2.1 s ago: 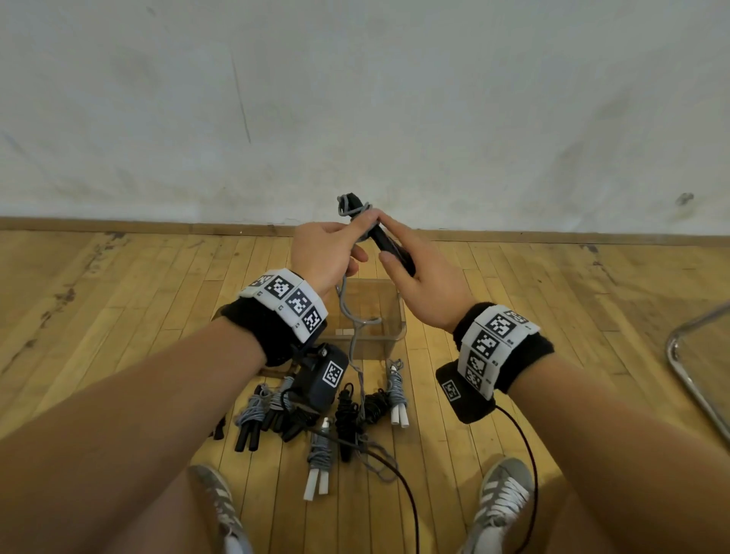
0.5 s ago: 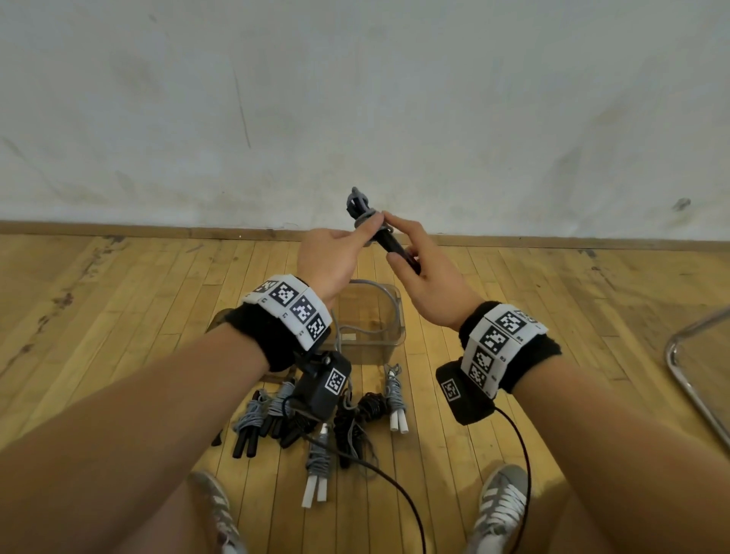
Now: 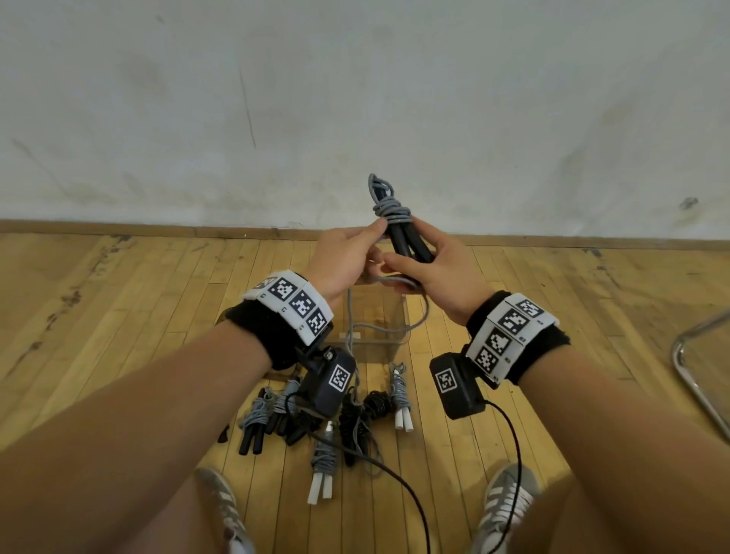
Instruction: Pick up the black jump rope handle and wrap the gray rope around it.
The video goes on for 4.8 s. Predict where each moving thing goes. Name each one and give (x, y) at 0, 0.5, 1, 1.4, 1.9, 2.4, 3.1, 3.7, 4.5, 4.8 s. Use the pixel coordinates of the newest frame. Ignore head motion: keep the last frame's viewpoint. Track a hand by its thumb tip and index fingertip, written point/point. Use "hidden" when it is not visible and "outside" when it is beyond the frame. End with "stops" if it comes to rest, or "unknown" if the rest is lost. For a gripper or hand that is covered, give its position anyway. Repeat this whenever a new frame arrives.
gray jump rope with black handles: (398, 225) (398, 226) (378, 221) (394, 222) (397, 226) (390, 222) (407, 216) (387, 218) (414, 213) (404, 218)
left hand: (381, 222)/(390, 239) (393, 221)/(394, 234) (380, 203)/(382, 233) (389, 216)/(392, 229) (391, 221)/(388, 222) (394, 218)/(380, 218) (385, 238)/(389, 224) (389, 209)/(386, 228) (385, 236)/(385, 227) (390, 224)/(395, 221)
right hand: (383, 258)/(393, 221) (397, 254)/(410, 201) (387, 242)/(410, 187) (396, 253)/(402, 216) (390, 258)/(407, 210) (386, 255)/(398, 214) (411, 245)/(418, 193) (405, 238)/(400, 198) (412, 242)/(422, 194) (406, 236)/(411, 199)

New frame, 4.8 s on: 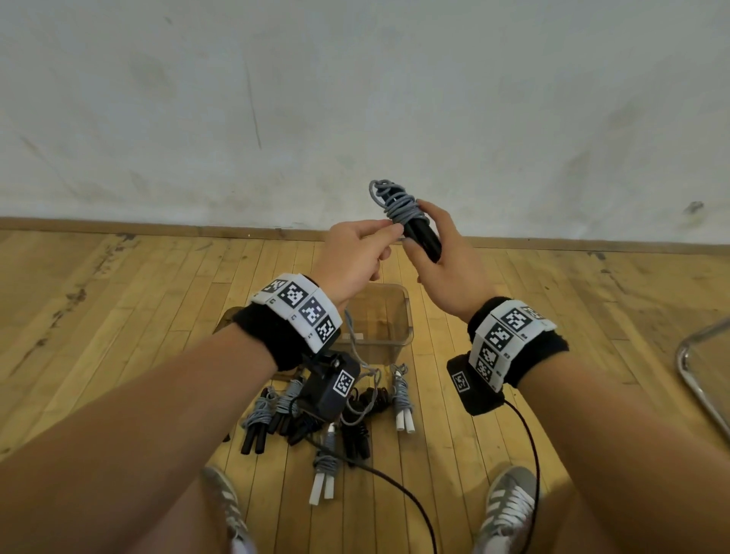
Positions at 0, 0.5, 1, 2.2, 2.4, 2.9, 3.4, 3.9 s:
gray jump rope with black handles: (409, 219) (389, 226) (411, 218) (394, 220) (399, 224) (404, 220) (379, 215) (397, 217)
left hand: (395, 225)/(400, 222) (390, 205)/(393, 226) (394, 224)/(393, 223) (388, 208)/(396, 226) (391, 219)/(395, 237) (398, 225)/(391, 222) (385, 205)/(391, 227) (394, 217)/(399, 229)
right hand: (411, 238)/(417, 200) (385, 252)/(406, 201) (403, 252)/(418, 201) (390, 250)/(402, 213) (399, 255)/(413, 208) (394, 252)/(412, 211) (391, 241)/(411, 198) (401, 238)/(404, 216)

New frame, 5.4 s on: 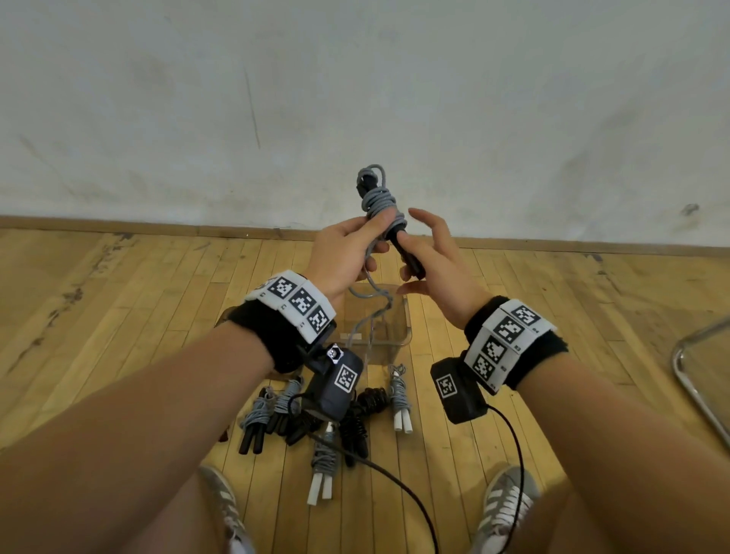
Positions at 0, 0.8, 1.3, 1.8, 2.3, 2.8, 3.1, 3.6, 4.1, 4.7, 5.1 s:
gray jump rope with black handles: (388, 219) (417, 212) (419, 211) (410, 214) (384, 222) (409, 220) (398, 223) (407, 220) (387, 213) (413, 212) (425, 220)
left hand: (389, 206)/(393, 225) (389, 240)/(389, 226) (370, 243)/(398, 244) (395, 222)/(407, 223) (389, 211)/(377, 235) (388, 232)/(395, 231) (403, 221)/(392, 251) (401, 228)/(400, 250) (396, 206)/(385, 235) (398, 239)/(401, 234) (389, 250)/(397, 237)
right hand: (400, 235)/(402, 217) (415, 238)/(430, 208) (415, 241)/(436, 213) (415, 248)/(423, 209) (398, 239)/(399, 212) (409, 245)/(424, 210) (394, 256)/(420, 221) (405, 253)/(415, 217) (402, 237)/(392, 228) (417, 230)/(415, 215) (417, 248)/(437, 213)

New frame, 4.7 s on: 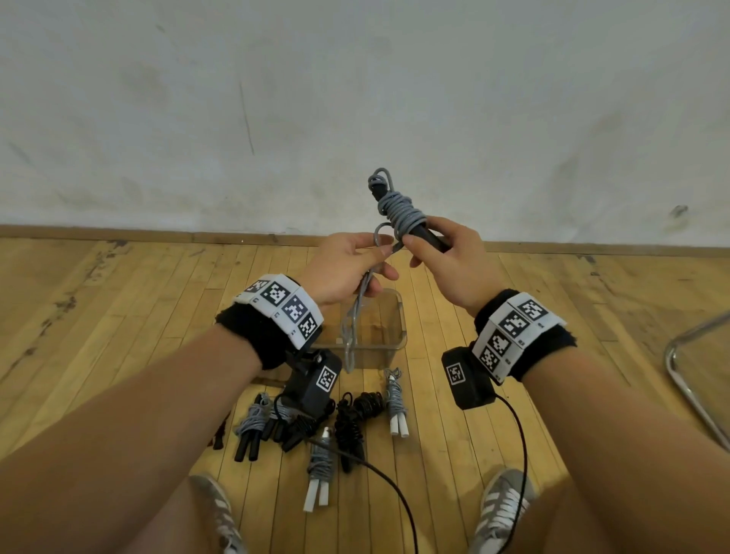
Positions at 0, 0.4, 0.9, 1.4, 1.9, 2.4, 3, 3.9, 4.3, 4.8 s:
gray jump rope with black handles: (404, 217) (416, 225) (395, 228) (376, 237) (389, 232) (388, 234) (393, 236) (392, 233) (410, 220) (371, 229)
left hand: (389, 244)/(393, 239) (381, 255)/(389, 242) (386, 232)/(394, 246) (386, 226)/(382, 257) (384, 235)/(387, 247) (380, 207)/(393, 246) (368, 226)/(387, 241) (388, 243)/(389, 242) (387, 243)/(387, 252) (380, 215)/(381, 251)
right hand: (408, 235)/(406, 220) (408, 253)/(428, 218) (399, 260)/(408, 219) (391, 248)/(385, 212) (395, 249)/(417, 209) (384, 265)/(403, 219) (407, 214)/(397, 219) (392, 245)/(404, 212) (412, 242)/(423, 210) (376, 263)/(383, 222)

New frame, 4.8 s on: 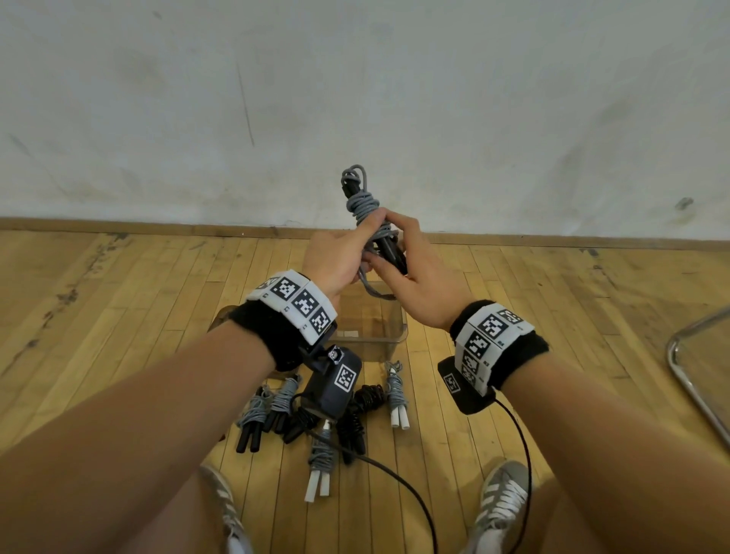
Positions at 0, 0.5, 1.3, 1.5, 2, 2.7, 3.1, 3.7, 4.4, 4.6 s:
gray jump rope with black handles: (372, 220) (393, 217) (388, 218) (388, 220) (405, 222) (401, 227) (398, 233) (395, 230) (396, 242) (392, 243)
left hand: (381, 206)/(382, 243) (384, 222)/(388, 240) (396, 212)/(392, 245) (391, 217)/(394, 241) (383, 218)/(391, 232) (400, 235)/(385, 211) (395, 240)/(391, 231) (390, 234)/(385, 225) (397, 247)/(389, 241) (391, 256)/(386, 250)
right hand: (378, 255)/(385, 213) (392, 245)/(409, 209) (396, 230)/(389, 224) (392, 237)/(392, 225) (388, 244)/(408, 219) (390, 262)/(406, 207) (405, 236)/(402, 215) (398, 233)/(401, 214) (409, 230)/(402, 224) (402, 237)/(397, 227)

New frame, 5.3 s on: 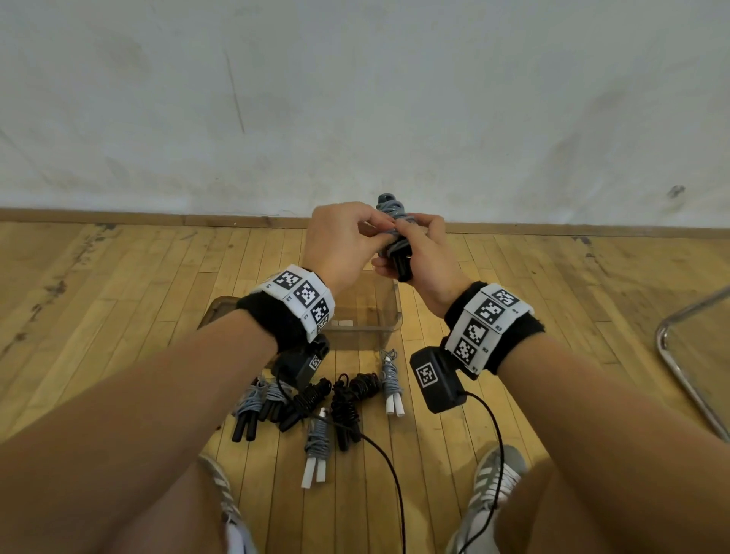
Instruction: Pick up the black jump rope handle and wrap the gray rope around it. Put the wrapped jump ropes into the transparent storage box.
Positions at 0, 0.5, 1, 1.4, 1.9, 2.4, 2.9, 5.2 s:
gray jump rope with black handles: (397, 234) (394, 234) (397, 226) (399, 249) (404, 323) (421, 370) (419, 391) (345, 311)
gray jump rope with white handles: (391, 383) (391, 383) (391, 383) (391, 383) (391, 383) (393, 374) (402, 382) (328, 297)
left hand: (391, 232)/(392, 223) (388, 231)/(383, 225) (365, 220)/(370, 223) (371, 241)/(378, 231) (388, 317)/(393, 309) (393, 368)/(388, 377) (403, 391)/(394, 394) (328, 307)/(324, 308)
right hand: (399, 220)/(404, 220) (397, 236)/(405, 217) (392, 238)/(409, 208) (382, 264)/(408, 231) (389, 330)/(410, 313) (414, 373)/(432, 363) (415, 391)/(424, 382) (345, 310)/(348, 316)

